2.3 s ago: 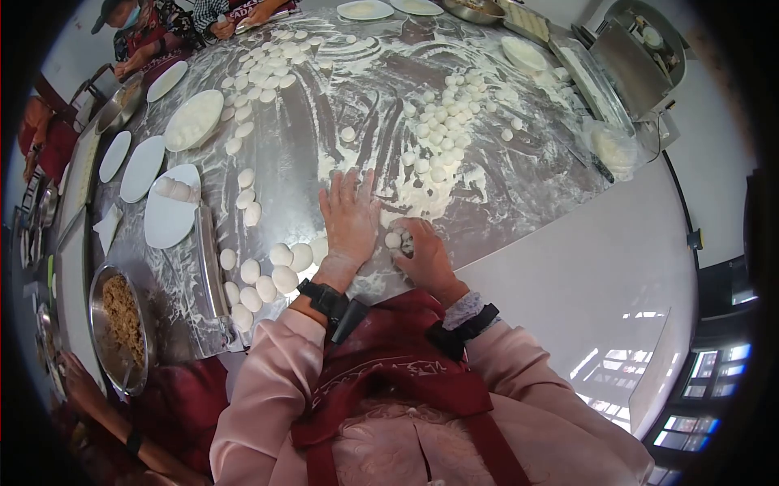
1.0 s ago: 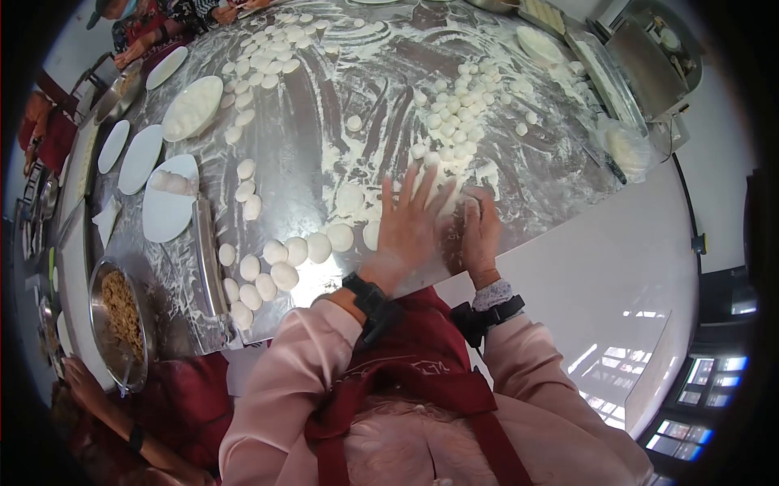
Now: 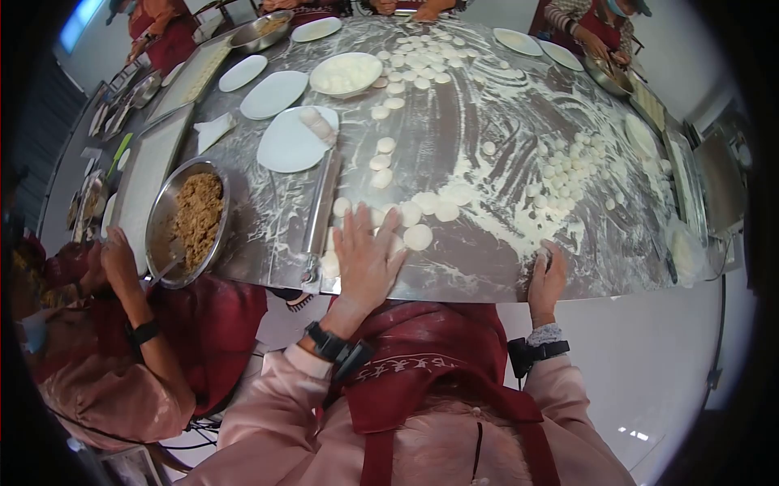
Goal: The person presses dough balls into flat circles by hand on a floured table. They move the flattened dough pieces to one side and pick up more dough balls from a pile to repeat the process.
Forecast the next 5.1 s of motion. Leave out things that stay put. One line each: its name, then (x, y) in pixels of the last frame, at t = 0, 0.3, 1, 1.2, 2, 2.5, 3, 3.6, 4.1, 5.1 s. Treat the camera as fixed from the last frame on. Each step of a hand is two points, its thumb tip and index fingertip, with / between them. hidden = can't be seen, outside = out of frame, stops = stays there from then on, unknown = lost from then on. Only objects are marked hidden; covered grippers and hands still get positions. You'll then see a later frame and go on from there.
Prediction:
dough ball: (489, 148) (489, 148) (489, 148) (489, 148) (498, 170) hidden hidden (396, 235) stops
dough ball: hidden hidden hidden hidden hidden hidden (522, 208) (475, 248) (455, 245) (416, 239)
bunch of flat dough rounds: (380, 231) (377, 230) (413, 179) (430, 171) (398, 113) (398, 113) (398, 113) (398, 113) (398, 113) hidden
left hand: (403, 252)/(393, 211) (400, 258)/(378, 219) (412, 163)/(398, 137) (458, 190)/(464, 157) (491, 175)/(500, 159) (438, 245)/(441, 213) (477, 229)/(482, 196) (473, 222)/(477, 183) (504, 240)/(509, 210) (500, 244)/(511, 212)
right hand: (542, 257)/(545, 244) (541, 256)/(543, 245) (539, 260)/(543, 248) (538, 261)/(542, 249) (536, 263)/(543, 251) (537, 216)/(545, 190) (518, 222)/(523, 204) (461, 258)/(471, 237) (539, 221)/(543, 200) (550, 233)/(557, 216)

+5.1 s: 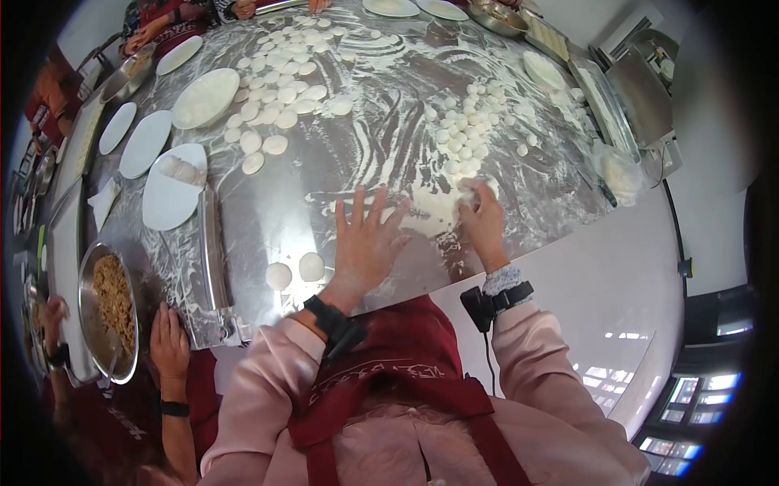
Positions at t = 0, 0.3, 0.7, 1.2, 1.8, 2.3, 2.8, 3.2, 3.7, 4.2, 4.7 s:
dough ball: hidden hidden (389, 243) (324, 260) (252, 279) stops
dough ball: hidden hidden hidden (378, 242) hidden hidden (286, 239) stops
dough ball: hidden hidden hidden hidden (423, 267) (385, 265) hidden hidden hidden hidden (275, 286)
dough ball: hidden hidden hidden hidden hidden hidden hidden hidden hidden (355, 262) (360, 285)
left hand: (403, 235)/(405, 198) (413, 221)/(413, 186) (371, 228)/(367, 195) (352, 223)/(348, 193) (424, 213)/(429, 182) (370, 213)/(367, 177) (433, 220)/(436, 186) (427, 220)/(426, 188) (370, 262)/(376, 227) (343, 247)/(342, 214) (369, 220)/(365, 179)
right hand: (458, 205)/(462, 183) (449, 178)/(454, 153) (392, 243)/(394, 223) (382, 257)/(379, 234) (416, 273)/(417, 251) (381, 253)/(380, 237) (484, 141)/(491, 126) (430, 148)/(429, 126) (417, 216)/(406, 188) (381, 240)/(378, 224) (377, 267)/(373, 244)

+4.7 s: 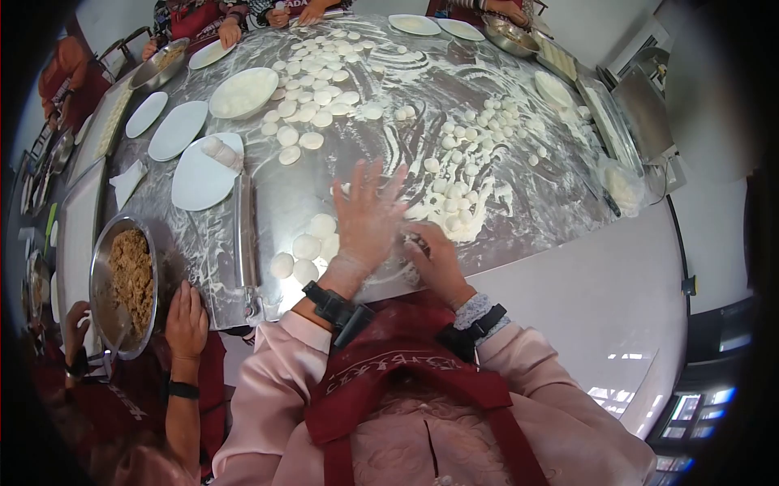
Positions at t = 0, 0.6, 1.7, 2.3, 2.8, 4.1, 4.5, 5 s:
dough ball: (411, 241) hidden (306, 273) stops
dough ball: hidden (464, 227) hidden hidden (329, 241) stops
dough ball: hidden hidden (470, 222) (445, 222) hidden (347, 231) stops
dough ball: hidden hidden hidden hidden (459, 201) (422, 235) (341, 255) (341, 255)
left hand: (403, 207)/(402, 169) (419, 222)/(417, 192) (436, 221)/(438, 191) (413, 204)/(411, 170) (435, 208)/(436, 176) (406, 212)/(405, 179) (450, 223)/(450, 188) (424, 216)/(430, 186)
right hand: (405, 253)/(403, 232) (449, 236)/(454, 218) (457, 234)/(470, 217) (429, 234)/(438, 216) (453, 217)/(461, 199) (417, 250)/(416, 229) (472, 203)/(480, 181) (440, 245)/(444, 223)

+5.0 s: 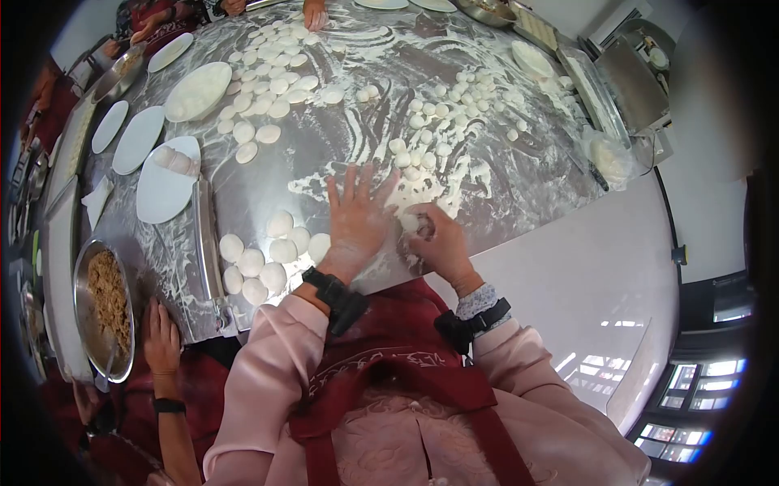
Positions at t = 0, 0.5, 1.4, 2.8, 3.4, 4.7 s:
dough ball: (409, 222) (377, 244) (319, 255) (319, 255) (319, 255) hidden
dough ball: hidden hidden (412, 176) hidden hidden (366, 239)
dough ball: hidden hidden hidden (443, 170) (424, 230) (413, 223)
left hand: (392, 206)/(396, 173) (371, 202)/(368, 166) (395, 214)/(394, 183) (419, 216)/(420, 185) (391, 212)/(394, 182) (352, 210)/(343, 168)
right hand: (411, 237)/(413, 213) (386, 244)/(387, 226) (408, 184)/(412, 169) (435, 179)/(440, 160) (413, 234)/(419, 221) (463, 197)/(466, 182)

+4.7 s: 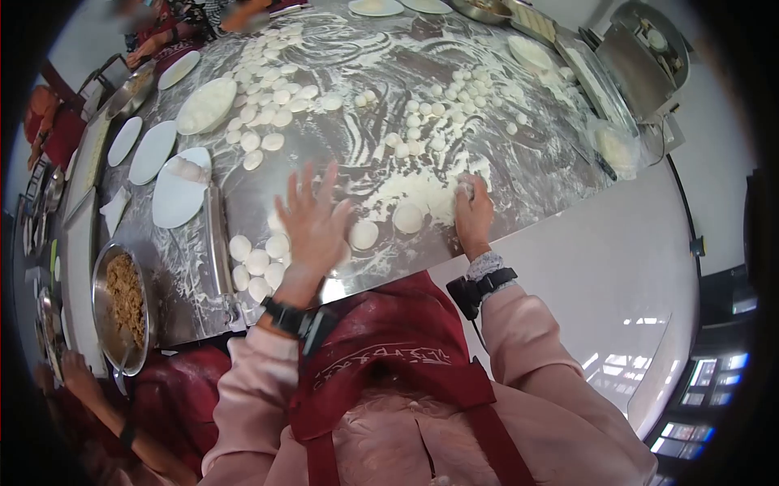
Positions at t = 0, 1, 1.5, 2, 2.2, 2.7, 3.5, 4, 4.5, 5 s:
left hand: (349, 207)/(338, 168) (310, 212)/(295, 178) (341, 199)/(347, 171) (345, 181)/(344, 149) (347, 175)/(342, 147) (348, 178)/(342, 148) (349, 183)/(344, 155) (349, 178)/(346, 148) (347, 183)/(346, 152) (348, 177)/(347, 144)
right hand: (461, 191)/(464, 177) (310, 198)/(304, 159) (436, 157)/(448, 122) (497, 109)/(518, 94) (482, 83)/(500, 71) (484, 68)/(480, 53) (472, 40)/(468, 34) (471, 44)/(474, 38) (460, 30)/(464, 30) (418, 52)/(413, 50)

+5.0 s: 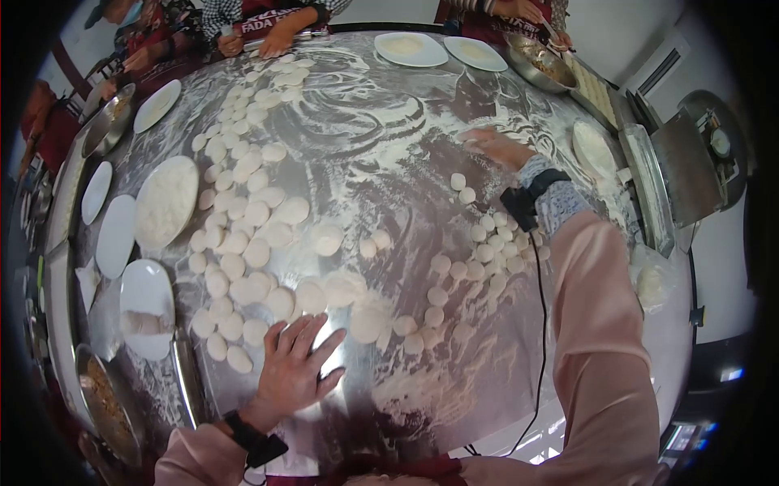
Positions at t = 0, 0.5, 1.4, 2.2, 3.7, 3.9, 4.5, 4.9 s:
dough ball: hidden hidden (298, 420) (295, 432) (265, 429) stops
dough ball: hidden hidden (350, 444) (350, 442) hidden hidden hidden (320, 459)
left hand: (339, 373)/(341, 333) (333, 373)/(334, 346) (301, 437)/(295, 426) (305, 452)/(293, 432) (372, 416)/(364, 388) (362, 420)/(355, 392) (330, 452)/(334, 441) (326, 464)/(322, 452)
right hand: (464, 151)/(455, 139) (387, 291)/(380, 269) (349, 447)/(346, 436) (346, 449)/(349, 438) (402, 392)/(399, 372) (416, 400)/(409, 382) (367, 446)/(363, 429) (370, 445)/(371, 433)

